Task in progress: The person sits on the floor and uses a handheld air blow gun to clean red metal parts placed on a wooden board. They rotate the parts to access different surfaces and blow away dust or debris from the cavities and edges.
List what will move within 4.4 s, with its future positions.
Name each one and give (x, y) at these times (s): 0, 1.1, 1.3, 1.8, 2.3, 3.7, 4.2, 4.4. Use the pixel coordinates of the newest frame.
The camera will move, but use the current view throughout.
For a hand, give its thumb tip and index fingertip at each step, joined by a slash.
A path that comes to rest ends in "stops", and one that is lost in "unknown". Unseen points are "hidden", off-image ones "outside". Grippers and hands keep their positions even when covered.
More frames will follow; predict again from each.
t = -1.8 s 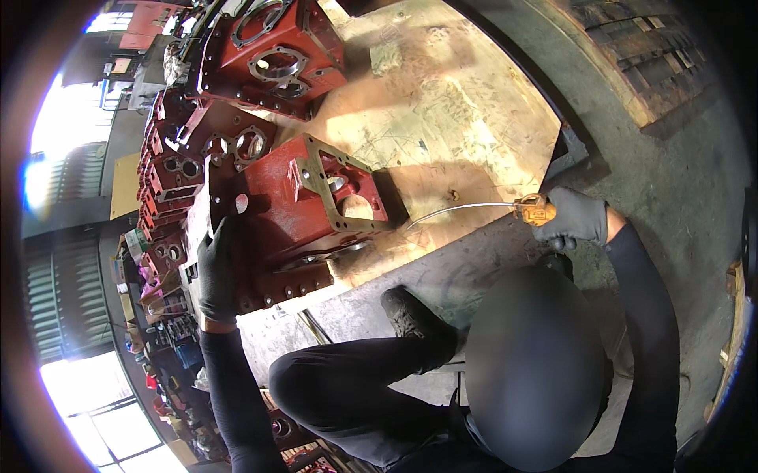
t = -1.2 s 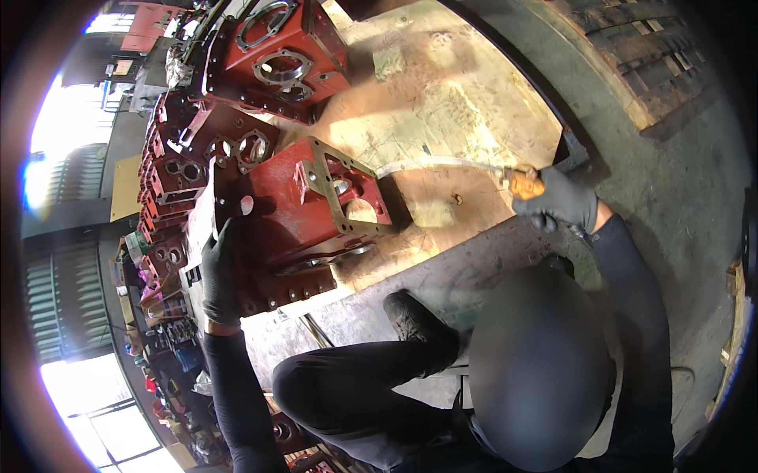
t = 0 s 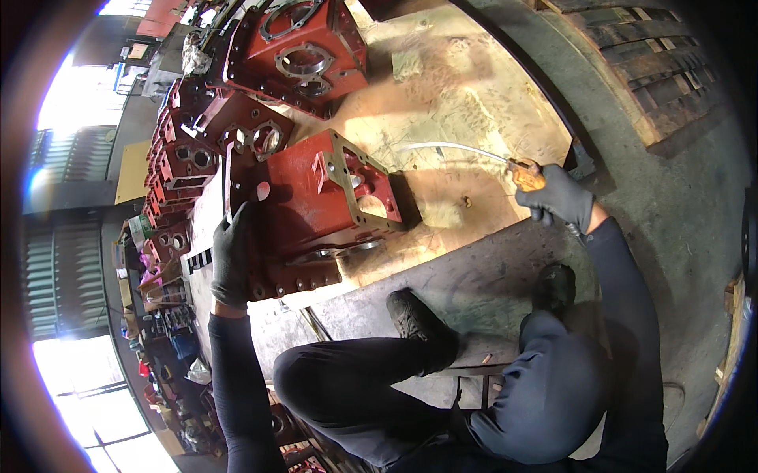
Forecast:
orange air blow gun: (526, 176) (515, 205) (536, 199) (590, 225) (527, 234) (540, 161) (541, 165) (535, 165)
red metal gearbox housing: (308, 208) (325, 208) (330, 205) (339, 192) (345, 204) (326, 202) stops
left hand: (246, 203)/(258, 207) (271, 177)/(281, 178) (274, 170)/(287, 173) (281, 157)/(290, 153) (287, 164)/(300, 168) (272, 174)/(283, 175) (274, 171)/(290, 173) (274, 170)/(287, 170)
right hand: (521, 199)/(523, 196) (522, 233)/(527, 226) (539, 226)/(542, 220) (590, 254)/(590, 238) (545, 255)/(542, 232) (540, 198)/(544, 184) (541, 202)/(548, 195) (538, 201)/(543, 189)

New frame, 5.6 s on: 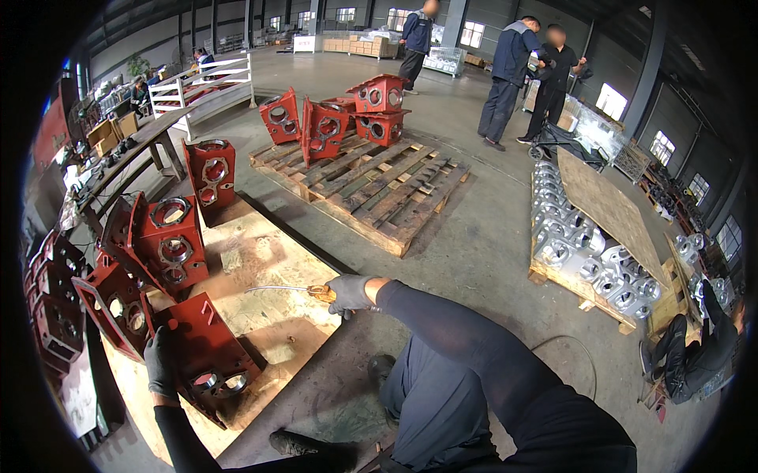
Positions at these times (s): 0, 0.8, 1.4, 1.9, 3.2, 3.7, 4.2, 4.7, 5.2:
orange air blow gun: (321, 292) (320, 295) (321, 296) (321, 297) (319, 299) (320, 299) (321, 299) (323, 300) (346, 282)
right hand: (331, 312)/(333, 303) (330, 314)/(333, 306) (331, 315)/(334, 307) (331, 316)/(333, 306) (331, 318)/(332, 308) (331, 318)/(331, 307) (331, 319)/(333, 310) (334, 319)/(338, 311) (350, 299)/(352, 297)

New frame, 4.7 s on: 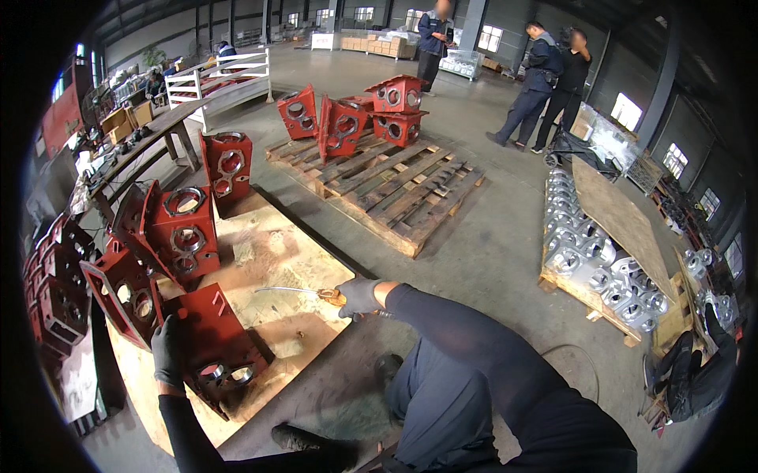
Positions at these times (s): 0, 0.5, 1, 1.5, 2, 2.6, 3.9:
orange air blow gun: (332, 296) (355, 279) (364, 278) (370, 285) (364, 275) (352, 273) (302, 293)
right hand: (341, 315)/(346, 307) (359, 296)/(360, 295) (369, 296)/(374, 290) (375, 300)/(378, 294) (362, 303)/(357, 296) (349, 292)/(346, 284) (321, 305)/(317, 296)

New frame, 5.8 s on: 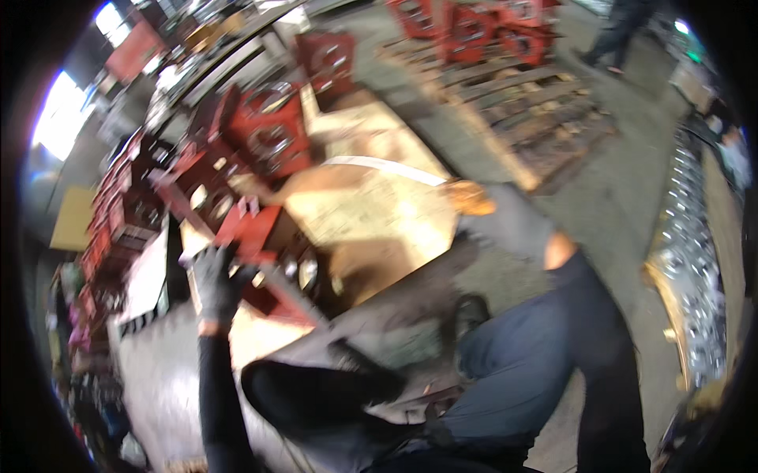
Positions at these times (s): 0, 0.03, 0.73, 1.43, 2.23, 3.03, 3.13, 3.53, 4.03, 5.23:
orange air blow gun: (467, 196) (459, 197) (405, 252) (387, 248) (366, 265) (386, 276) (383, 278) (374, 278) (391, 293) (402, 310)
red metal gearbox housing: (270, 258) (255, 265) (251, 282) (249, 276) (260, 267) (249, 276) stops
left hand: (240, 282)/(226, 259) (239, 278)/(224, 258) (229, 281)/(203, 276) (216, 254)/(217, 266) (218, 257)/(229, 272) (193, 237)/(203, 254) stops
right hand: (456, 217)/(446, 201) (456, 218)/(449, 207) (400, 265)/(403, 263) (382, 269)/(382, 266) (366, 279)/(370, 280) (384, 293)/(379, 290) (380, 293)/(377, 291) (370, 292)/(368, 290) (388, 308)/(376, 296) (401, 326)/(392, 318)

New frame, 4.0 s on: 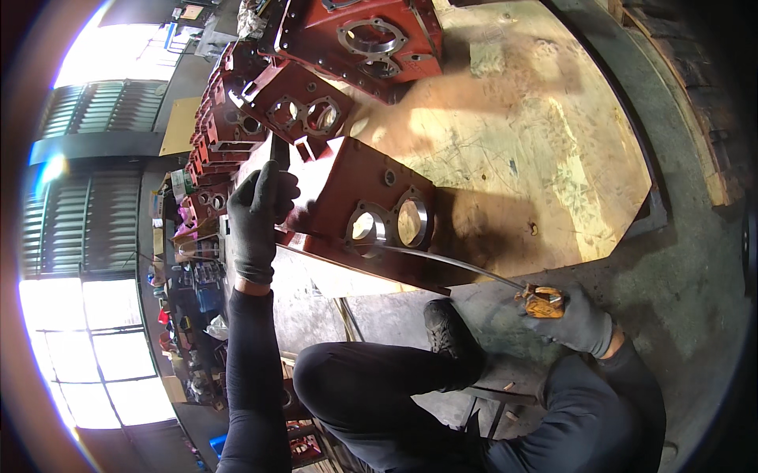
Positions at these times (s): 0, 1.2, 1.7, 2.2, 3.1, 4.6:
orange air blow gun: (541, 302) (543, 312) (530, 314) (550, 317) (553, 307) (548, 282)
right hand: (526, 322)/(522, 293) (531, 334)/(528, 313) (515, 333)/(513, 312) (536, 338)/(538, 308) (540, 324)/(538, 308) (531, 303)/(531, 291)

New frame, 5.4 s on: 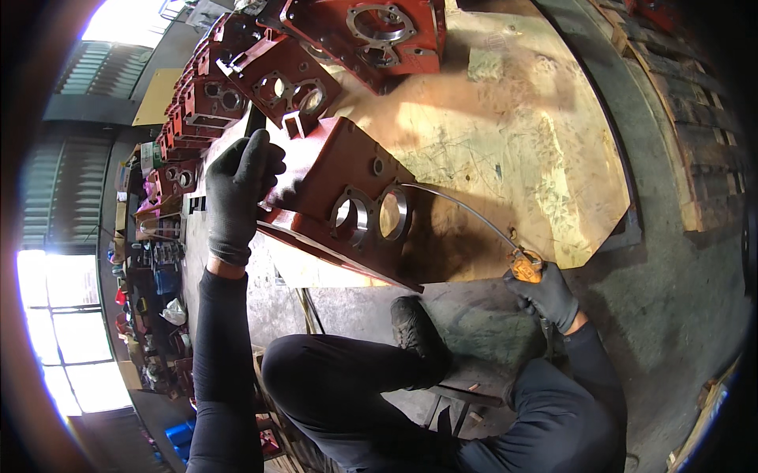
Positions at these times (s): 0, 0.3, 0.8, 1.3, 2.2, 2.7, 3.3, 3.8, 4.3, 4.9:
orange air blow gun: (526, 266) (515, 257) (531, 268) (521, 269) (522, 299) (511, 296) (531, 298) (513, 297) (549, 282) (524, 244)
red metal gearbox housing: (336, 199) (336, 198) (338, 199) (339, 199) (338, 198) (336, 197) (332, 203) (332, 202) (333, 202) (323, 210)
right hand: (510, 281)/(511, 281) (502, 276)/(504, 271) (516, 287)/(518, 284) (504, 289)/(505, 284) (506, 316)/(509, 308) (500, 314)/(500, 305) (517, 315)/(518, 306) (503, 319)/(504, 307) (531, 299)/(530, 287) (508, 266)/(513, 266)

